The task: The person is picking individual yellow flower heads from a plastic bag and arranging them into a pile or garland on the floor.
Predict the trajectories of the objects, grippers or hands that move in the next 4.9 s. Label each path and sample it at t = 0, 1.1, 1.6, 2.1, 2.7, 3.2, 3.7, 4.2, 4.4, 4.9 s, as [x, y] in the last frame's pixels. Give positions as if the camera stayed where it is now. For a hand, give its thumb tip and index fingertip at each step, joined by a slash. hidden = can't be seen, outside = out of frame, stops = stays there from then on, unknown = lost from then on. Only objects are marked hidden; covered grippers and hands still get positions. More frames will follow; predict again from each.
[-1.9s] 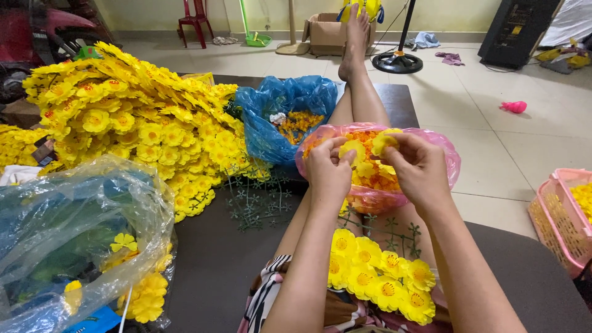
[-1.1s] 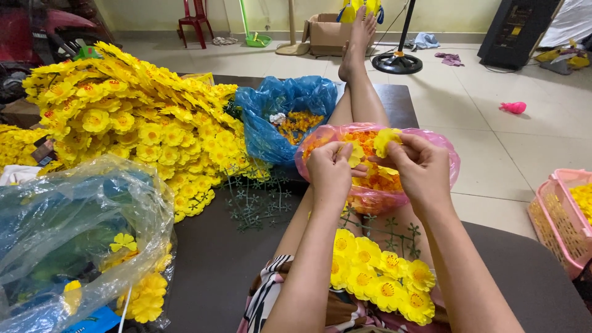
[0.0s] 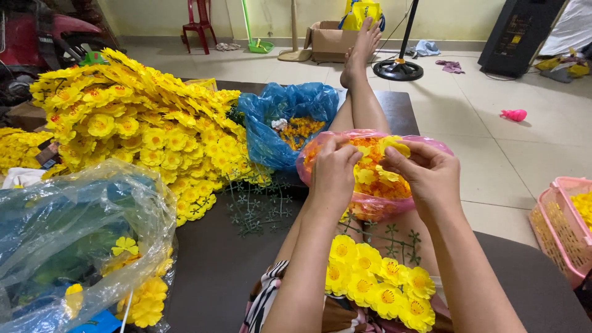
green plastic grid with yellow flowers: [377, 274] [377, 274] [377, 274] [377, 274] [377, 274] [376, 270] [364, 244] [355, 238] stops
yellow fabric flower head: [393, 146] [367, 156] [370, 156] [373, 163] [373, 170] [372, 177] [348, 181] [340, 187] stops
left hand: [356, 148]/[359, 145] [365, 147]/[361, 143] [364, 154]/[365, 148] [367, 161]/[367, 157] [355, 159]/[354, 157] [354, 225]/[352, 211] [330, 186]/[343, 183] [326, 195]/[335, 179] stops
right hand: [388, 150]/[396, 139] [368, 168]/[372, 151] [373, 166]/[372, 151] [374, 174]/[378, 165] [364, 171]/[369, 168] [360, 184]/[367, 178] [345, 188]/[348, 178] [345, 193]/[348, 189] stops

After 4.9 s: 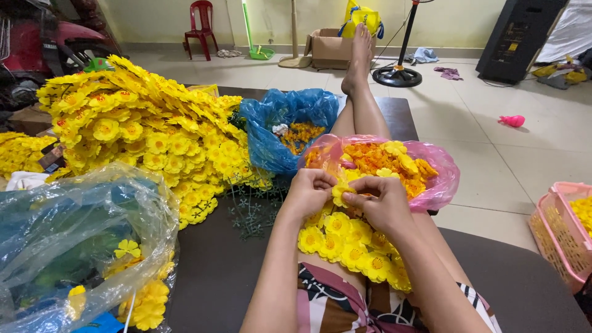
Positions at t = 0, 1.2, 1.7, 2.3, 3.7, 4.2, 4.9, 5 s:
green plastic grid with yellow flowers: [352, 240] [355, 240] [355, 237] [363, 237] [394, 262] stops
yellow fabric flower head: [341, 191] [347, 192] [347, 191] [362, 190] hidden hidden hidden hidden
left hand: [330, 195]/[337, 184] [338, 192]/[341, 186] [341, 196]/[342, 185] [345, 186]/[345, 182] [363, 188]/[363, 183] [364, 169]/[360, 162] [358, 155]/[357, 151] [361, 156]/[362, 151]
right hand: [347, 199]/[347, 191] [355, 197]/[352, 189] [354, 196]/[353, 189] [373, 193]/[373, 195] [408, 187]/[414, 183] [421, 171]/[423, 167] [369, 166]/[372, 160] [372, 164]/[374, 159]

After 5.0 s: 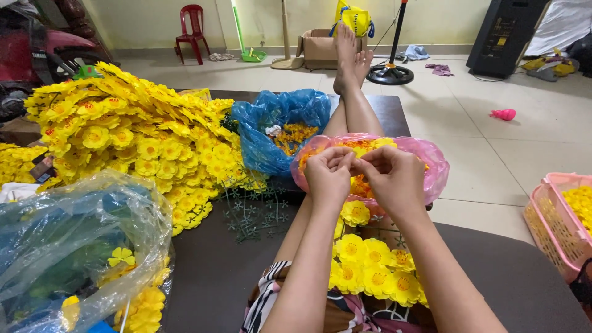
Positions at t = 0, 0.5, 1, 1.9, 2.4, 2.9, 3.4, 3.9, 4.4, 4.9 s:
yellow fabric flower head: hidden hidden [397, 160] [417, 151] [406, 134] [390, 147] [392, 159] [398, 164] [402, 164] [427, 162]
yellow fabric petal layer: [377, 175] [377, 175] [377, 175] [360, 165] [352, 147] [372, 161] hidden hidden hidden hidden
left hand: [350, 155]/[351, 151] [357, 156]/[364, 151] [357, 166]/[358, 159] [355, 166]/[334, 161] [352, 154]/[331, 143] [379, 174]/[355, 163] [385, 178]/[365, 161] [383, 173]/[373, 163] [386, 178]/[378, 164] [360, 182]/[364, 174]
right hand: [361, 163]/[362, 158] [368, 158]/[374, 156] [409, 154]/[414, 154] [440, 141]/[420, 150] [411, 127]/[411, 134] [377, 153]/[395, 135] [381, 178]/[392, 149] [396, 176]/[397, 154] [398, 175]/[402, 158] [415, 169]/[425, 158]

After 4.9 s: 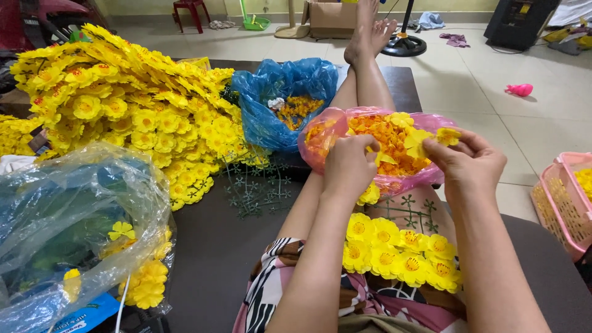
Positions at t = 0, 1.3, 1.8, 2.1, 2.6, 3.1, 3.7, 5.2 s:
yellow fabric flower head: [447, 137] [417, 124] [393, 140] [384, 140] [387, 141] [387, 141] [381, 142] [385, 146]
left hand: [371, 157]/[375, 149] [380, 140]/[376, 137] [369, 139]/[370, 137] [369, 136]/[370, 134] [377, 140]/[379, 134] [378, 142]/[382, 134] [374, 142]/[378, 133] [378, 142]/[381, 139]
right hand: [433, 144]/[445, 133] [404, 134]/[413, 116] [393, 144]/[391, 130] [384, 151]/[389, 132] [390, 147]/[397, 139] [388, 149]/[395, 140] [385, 149]/[388, 140] [389, 148]/[397, 139]

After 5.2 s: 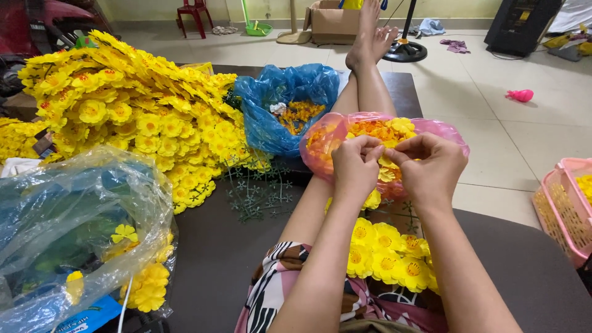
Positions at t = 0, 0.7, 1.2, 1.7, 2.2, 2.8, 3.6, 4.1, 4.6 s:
yellow fabric flower head: [385, 151] [397, 145] [426, 148] [410, 143] [425, 138] [426, 133] [398, 127] [377, 145] [383, 147]
left hand: [378, 147]/[381, 144] [381, 149]/[379, 138] [371, 181]/[386, 162] [383, 152]/[384, 150] [405, 158]/[390, 151] [383, 129]/[382, 138] [364, 131]/[358, 131] [372, 134]/[369, 131] [376, 144]/[379, 138]
right hand: [389, 153]/[397, 144] [386, 147]/[395, 136] [419, 147]/[428, 143] [402, 143]/[410, 131] [406, 151]/[425, 128] [410, 141]/[425, 126] [394, 131]/[403, 106] [382, 155]/[384, 138] [387, 155]/[387, 144]

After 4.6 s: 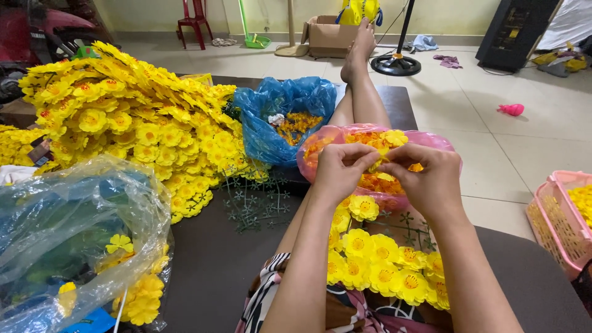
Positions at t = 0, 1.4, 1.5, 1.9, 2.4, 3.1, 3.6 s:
green plastic grid with yellow flowers: [387, 258] [387, 254] [386, 253] [390, 260] [392, 262] [397, 256] [392, 246]
yellow fabric flower head: [381, 157] [401, 174] [389, 185] [378, 204] [380, 204] [387, 197] [374, 196]
left hand: [374, 154]/[377, 148] [360, 228]/[343, 202] [360, 224]/[342, 199] [355, 215]/[352, 204] [356, 208]/[347, 193] [359, 209]/[354, 201] [360, 205]/[360, 198]
right hand: [385, 165]/[385, 155] [392, 180]/[406, 160] [391, 194]/[399, 171] [374, 215]/[382, 194] [375, 215]/[379, 194] [383, 208]/[391, 194] [385, 204]/[390, 199]

